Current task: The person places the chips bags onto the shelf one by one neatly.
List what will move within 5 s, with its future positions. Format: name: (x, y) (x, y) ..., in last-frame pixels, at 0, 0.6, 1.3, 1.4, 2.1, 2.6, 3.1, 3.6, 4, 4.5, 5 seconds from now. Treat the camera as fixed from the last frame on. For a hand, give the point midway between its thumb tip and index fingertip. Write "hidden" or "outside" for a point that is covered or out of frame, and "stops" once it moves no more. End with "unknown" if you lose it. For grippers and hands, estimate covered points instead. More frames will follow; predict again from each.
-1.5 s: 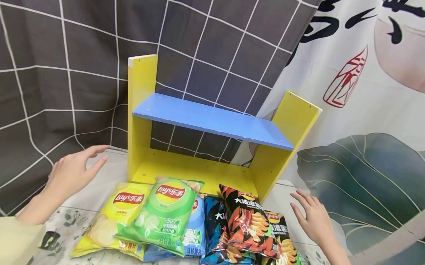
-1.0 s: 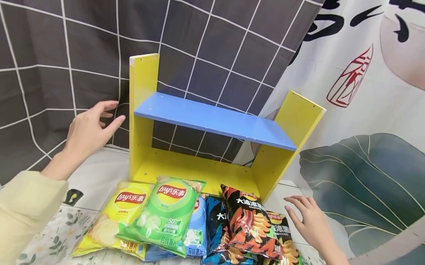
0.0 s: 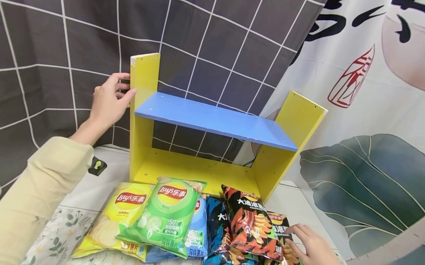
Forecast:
black and yellow chips bag: (282, 241) (282, 241) (282, 240) (282, 239) (282, 238) (287, 239) (294, 242) (305, 246) (308, 242) (310, 230) (303, 213)
right hand: (287, 241) (285, 257) unknown

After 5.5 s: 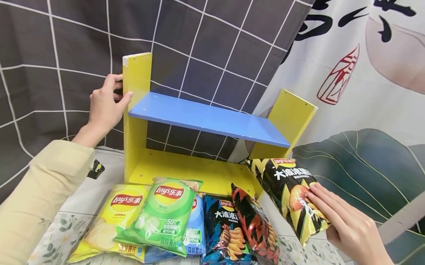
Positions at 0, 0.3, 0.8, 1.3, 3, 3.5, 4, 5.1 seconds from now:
black and yellow chips bag: (293, 194) (288, 183) (269, 162) (251, 132) (188, 105) (184, 106) (184, 105) (166, 99)
right hand: (323, 208) (319, 195) (301, 170) (280, 138) (204, 104) (197, 108) (196, 113) (178, 108)

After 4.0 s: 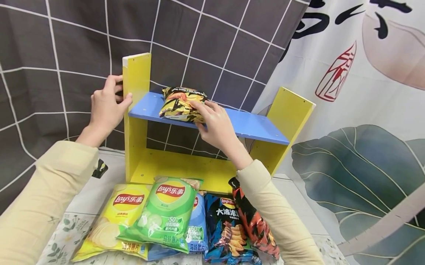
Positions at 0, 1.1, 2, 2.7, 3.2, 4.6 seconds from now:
black and yellow chips bag: (183, 105) (166, 99) stops
right hand: (196, 112) (178, 108) (175, 110) (194, 124) (212, 142) (242, 183)

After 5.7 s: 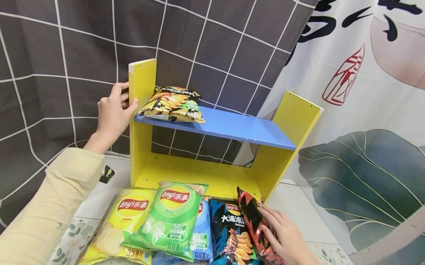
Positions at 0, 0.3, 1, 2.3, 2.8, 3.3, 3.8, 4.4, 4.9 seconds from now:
black and red chips bag: (259, 227) (259, 227) (259, 224) (261, 229) (260, 224) (260, 218) (265, 220) (270, 208) (268, 204)
right hand: (262, 219) (266, 225) (267, 236) (267, 245) (270, 241) (276, 231) (273, 229) (286, 227) (293, 225)

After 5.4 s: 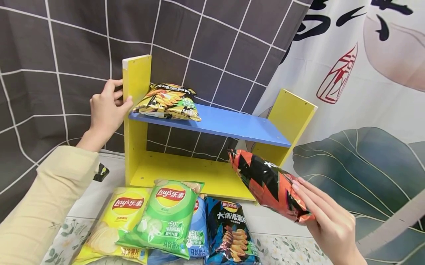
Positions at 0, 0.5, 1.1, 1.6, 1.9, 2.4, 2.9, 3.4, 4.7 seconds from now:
black and red chips bag: (270, 186) (270, 150) (266, 132) (265, 119) (251, 119) (233, 121) (230, 122) (229, 121) (225, 110)
right hand: (299, 199) (304, 155) (296, 121) (298, 110) (273, 114) (246, 121) (240, 128) (230, 135) (233, 117)

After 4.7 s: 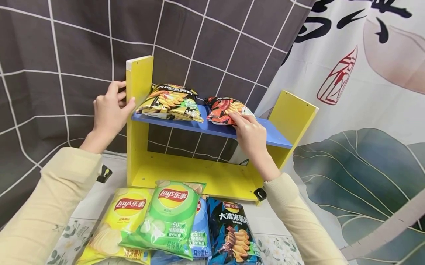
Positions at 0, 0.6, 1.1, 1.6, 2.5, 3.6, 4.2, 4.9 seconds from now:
right hand: (235, 118) (226, 114) (224, 118) (227, 129) (219, 185) (227, 248) (228, 257) (227, 259)

